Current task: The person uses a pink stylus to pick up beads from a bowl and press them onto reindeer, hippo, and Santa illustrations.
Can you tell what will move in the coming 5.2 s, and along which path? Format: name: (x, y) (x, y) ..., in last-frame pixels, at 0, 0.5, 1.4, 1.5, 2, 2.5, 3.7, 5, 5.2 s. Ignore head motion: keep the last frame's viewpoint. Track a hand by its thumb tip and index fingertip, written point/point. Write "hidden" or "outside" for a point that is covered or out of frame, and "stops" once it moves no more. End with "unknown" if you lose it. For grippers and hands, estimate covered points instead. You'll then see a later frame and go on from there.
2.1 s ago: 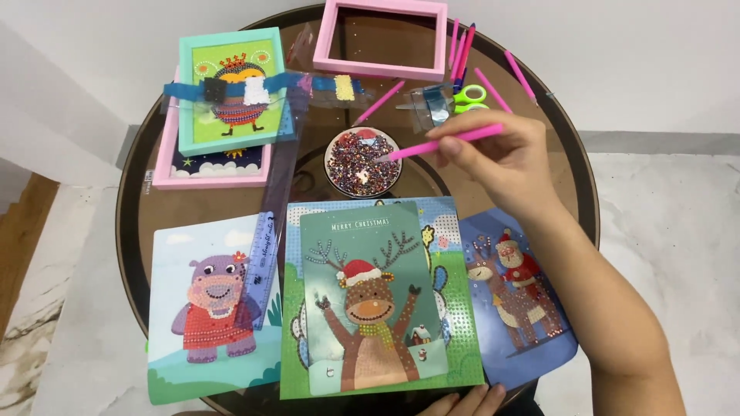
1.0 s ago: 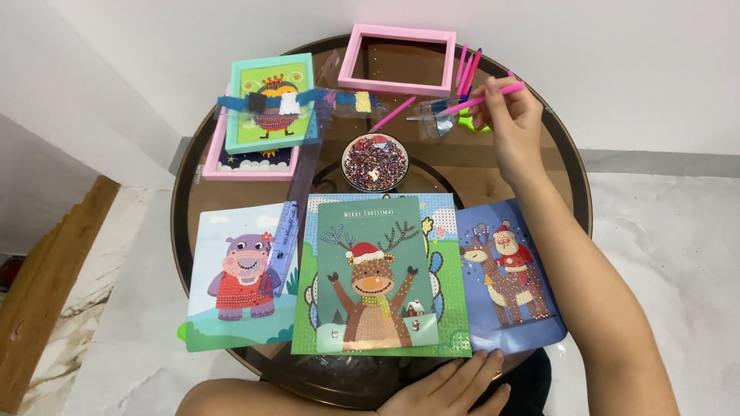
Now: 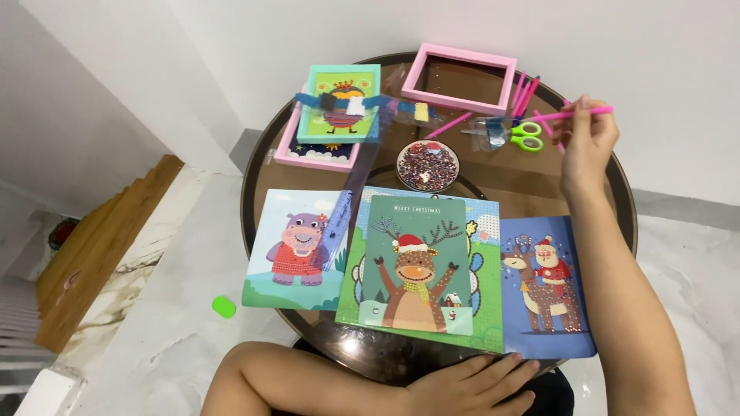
pink stylus: (567, 114) (568, 116) (558, 109) (554, 110) (501, 137) (504, 132) (485, 143) stops
right hand: (584, 98)/(566, 107) (585, 102)/(568, 107) (544, 117)/(557, 105) (538, 115)/(552, 104) (486, 144)/(488, 138) (490, 139)/(487, 132) (473, 152)/(465, 142) (476, 150)/(470, 144) (478, 150)/(472, 144)

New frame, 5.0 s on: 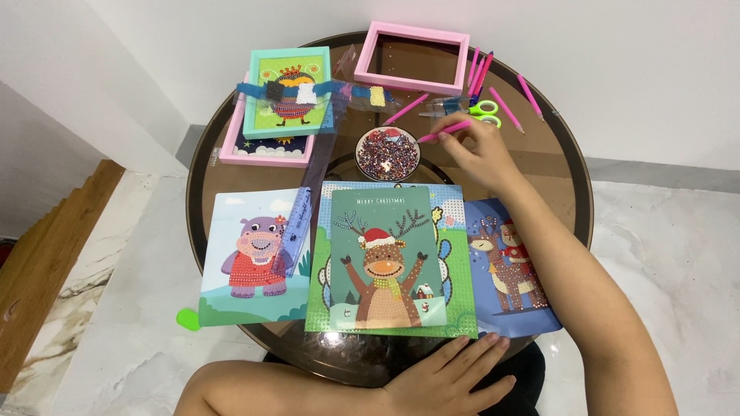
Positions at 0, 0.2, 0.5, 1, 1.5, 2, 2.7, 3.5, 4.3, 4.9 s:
pink stylus: (447, 131) (448, 130) (448, 130) (442, 130) (420, 146) (413, 156) (412, 156) (414, 160) (418, 162) (418, 151)
right hand: (442, 138)/(435, 132) (443, 137)/(438, 132) (444, 136)/(439, 131) (437, 137)/(434, 128) (420, 154)/(413, 146) (412, 165)/(403, 156) (411, 166)/(402, 157) (416, 172)/(404, 164) (417, 174)/(405, 165) (415, 157)/(416, 153)

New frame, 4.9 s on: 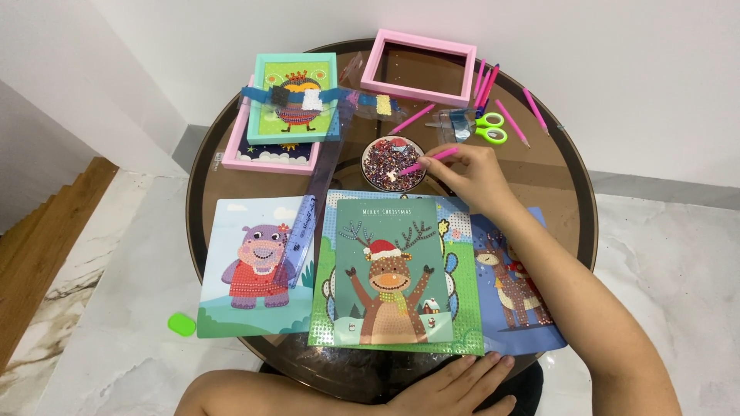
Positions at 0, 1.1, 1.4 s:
pink stylus: (428, 161) (455, 143) (457, 143)
right hand: (425, 166)/(425, 162) (450, 138)/(448, 141) (451, 137)/(451, 140)

